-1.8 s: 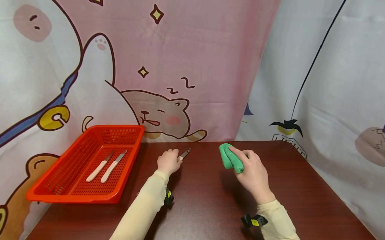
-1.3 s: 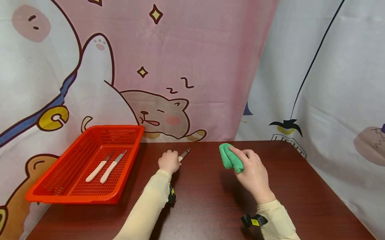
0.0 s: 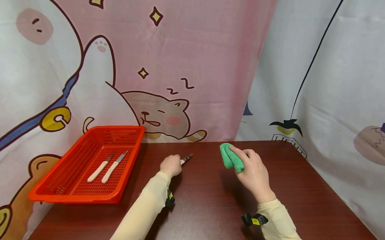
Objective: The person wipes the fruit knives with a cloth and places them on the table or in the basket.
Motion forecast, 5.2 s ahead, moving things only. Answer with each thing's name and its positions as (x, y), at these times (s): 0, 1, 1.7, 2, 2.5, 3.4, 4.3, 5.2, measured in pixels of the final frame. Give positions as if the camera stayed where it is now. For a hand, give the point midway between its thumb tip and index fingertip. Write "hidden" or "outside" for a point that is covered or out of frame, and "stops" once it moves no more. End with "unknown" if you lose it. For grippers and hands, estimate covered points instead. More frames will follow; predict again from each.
white-handled fruit knife: (182, 162) (189, 154) (191, 158) (193, 161) (193, 169) (198, 166) (196, 163) (195, 169)
green cloth: hidden (229, 156) (216, 163) (211, 167) (208, 171) (221, 160) (230, 155) (210, 170)
left hand: (184, 166) (193, 159) (198, 161) (198, 163) (199, 167) stops

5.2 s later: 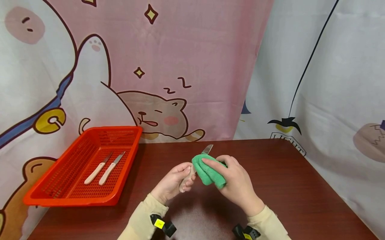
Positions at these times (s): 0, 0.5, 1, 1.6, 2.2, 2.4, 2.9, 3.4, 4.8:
green cloth: (208, 170) (209, 170) (216, 164) (223, 160) (229, 156) (229, 156) (218, 163) (208, 170) (219, 162)
right hand: (215, 169) (215, 169) (223, 165) (231, 161) (237, 156) (237, 156) (226, 163) (215, 169) (226, 163)

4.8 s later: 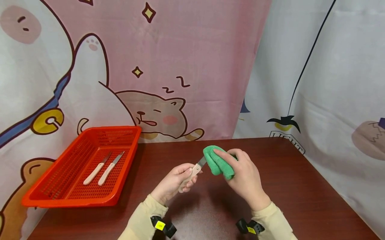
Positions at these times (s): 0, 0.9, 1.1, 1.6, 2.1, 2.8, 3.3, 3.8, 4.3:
white-handled fruit knife: (197, 169) (195, 167) (191, 165) (186, 161) (185, 158) (184, 156) (190, 159) (194, 164) (196, 163)
green cloth: (218, 161) (226, 157) (226, 156) (226, 156) (226, 157) (223, 157) (208, 168) (207, 169) (212, 166)
left hand: (201, 172) (200, 171) (197, 168) (192, 164) (189, 163) (186, 160) (192, 163) (197, 167) (197, 165)
right hand: (226, 162) (233, 157) (234, 157) (233, 157) (233, 157) (231, 159) (217, 167) (214, 169) (220, 165)

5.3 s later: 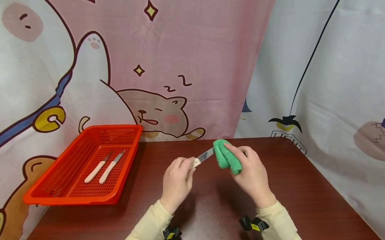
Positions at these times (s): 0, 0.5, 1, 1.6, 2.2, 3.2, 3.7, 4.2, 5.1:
green cloth: (227, 156) (228, 154) (213, 165) (210, 168) (219, 161) (229, 155) (234, 153) (215, 163) (207, 170)
right hand: (235, 157) (236, 156) (222, 164) (217, 168) (226, 163) (236, 157) (240, 154) (223, 163) (214, 169)

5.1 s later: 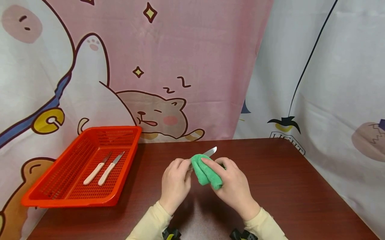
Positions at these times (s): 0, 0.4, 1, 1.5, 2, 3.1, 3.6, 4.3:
white-handled fruit knife: (199, 162) (199, 163) (197, 163) (197, 163) (194, 162) (160, 143) (126, 130) (105, 139)
green cloth: (206, 171) (208, 170) (213, 165) (222, 159) (228, 156) (235, 163) stops
left hand: (196, 167) (198, 166) (198, 166) (197, 166) (195, 166) (160, 148) (128, 133) (109, 142)
right hand: (213, 170) (214, 169) (221, 165) (229, 161) (235, 158) (241, 163) stops

